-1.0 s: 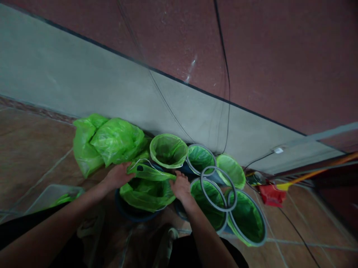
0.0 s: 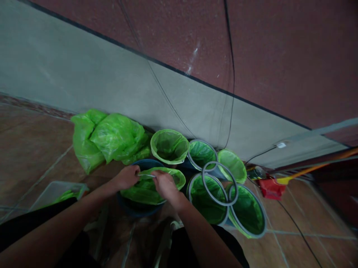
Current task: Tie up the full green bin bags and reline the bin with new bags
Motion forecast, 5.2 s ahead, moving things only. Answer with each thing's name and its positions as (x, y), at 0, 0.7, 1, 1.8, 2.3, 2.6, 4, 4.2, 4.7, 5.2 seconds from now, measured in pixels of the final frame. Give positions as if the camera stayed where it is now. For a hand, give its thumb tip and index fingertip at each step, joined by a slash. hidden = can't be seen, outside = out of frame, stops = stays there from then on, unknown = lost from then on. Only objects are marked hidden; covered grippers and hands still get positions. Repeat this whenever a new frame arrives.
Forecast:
green drawstring bin bag with rubbish: (149, 188) (147, 185) (148, 188) (149, 182) (147, 183) (144, 186) (145, 190) (145, 190) (144, 193) (145, 194)
left hand: (139, 177)/(138, 178) (145, 170)/(147, 165) (148, 173)/(154, 168) (137, 162)/(140, 158) (140, 161)/(143, 157) (148, 158)/(150, 155) (156, 166)/(155, 171) (157, 166)/(154, 173) (159, 172)/(155, 178) (161, 177)/(160, 186)
right hand: (154, 179)/(150, 178) (152, 184)/(150, 188) (152, 176)/(149, 179) (162, 200)/(159, 198) (164, 190)/(162, 193) (165, 170)/(159, 169) (161, 187)/(159, 188) (159, 179)/(153, 174) (156, 177)/(156, 174) (160, 169)/(161, 162)

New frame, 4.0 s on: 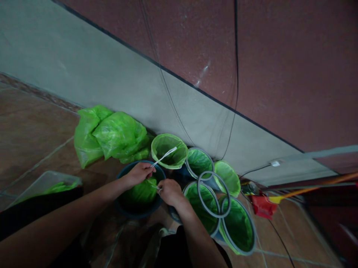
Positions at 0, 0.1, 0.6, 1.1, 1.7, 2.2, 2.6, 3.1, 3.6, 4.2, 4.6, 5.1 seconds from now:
left hand: (156, 168)/(154, 174) (157, 169)/(152, 175) (158, 174)/(153, 181) (159, 180)/(157, 189) (160, 180)/(149, 189) (156, 180)/(154, 183) (153, 180)/(155, 185) (154, 172)/(158, 175) unknown
right hand: (157, 190)/(155, 191) (157, 182)/(151, 176) (155, 180)/(154, 176) (160, 172)/(162, 165) (155, 186)/(154, 174) (155, 190)/(156, 194) (156, 180)/(153, 179) (156, 176)/(154, 176) (164, 171)/(164, 178) (160, 172)/(164, 183) (157, 171)/(160, 181) (161, 169)/(156, 165)

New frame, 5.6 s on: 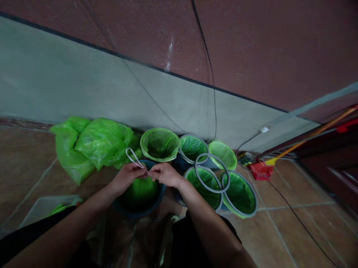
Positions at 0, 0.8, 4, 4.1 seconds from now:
green drawstring bin bag with rubbish: (142, 191) (143, 191) (75, 176) (77, 181)
right hand: (148, 174)/(149, 180) (147, 175)/(145, 177) (94, 166)/(98, 161) (98, 171)/(103, 162)

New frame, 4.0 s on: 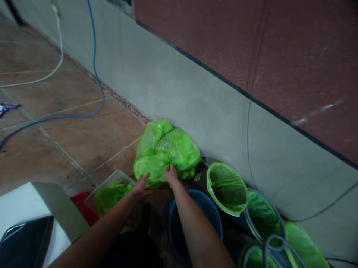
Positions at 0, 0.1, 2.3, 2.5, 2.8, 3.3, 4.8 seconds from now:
empty green bin bag: (112, 196) (112, 196) outside hidden outside hidden hidden
right hand: (165, 168)/(167, 163) (163, 172)/(167, 165) outside outside outside outside unknown

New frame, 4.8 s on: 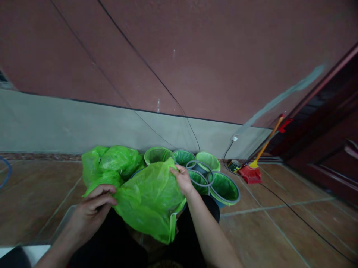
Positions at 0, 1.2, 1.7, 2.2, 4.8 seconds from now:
empty green bin bag: (152, 199) (174, 176) (145, 161) (130, 163) (115, 207)
left hand: (113, 201)/(114, 208) (141, 171)/(142, 172) (96, 164)/(96, 164) (74, 177)/(73, 176) (105, 201)/(105, 185)
right hand: (170, 168)/(169, 168) (152, 192)/(141, 181) (179, 192)/(173, 189) (171, 187)/(170, 190) (155, 195)/(159, 203)

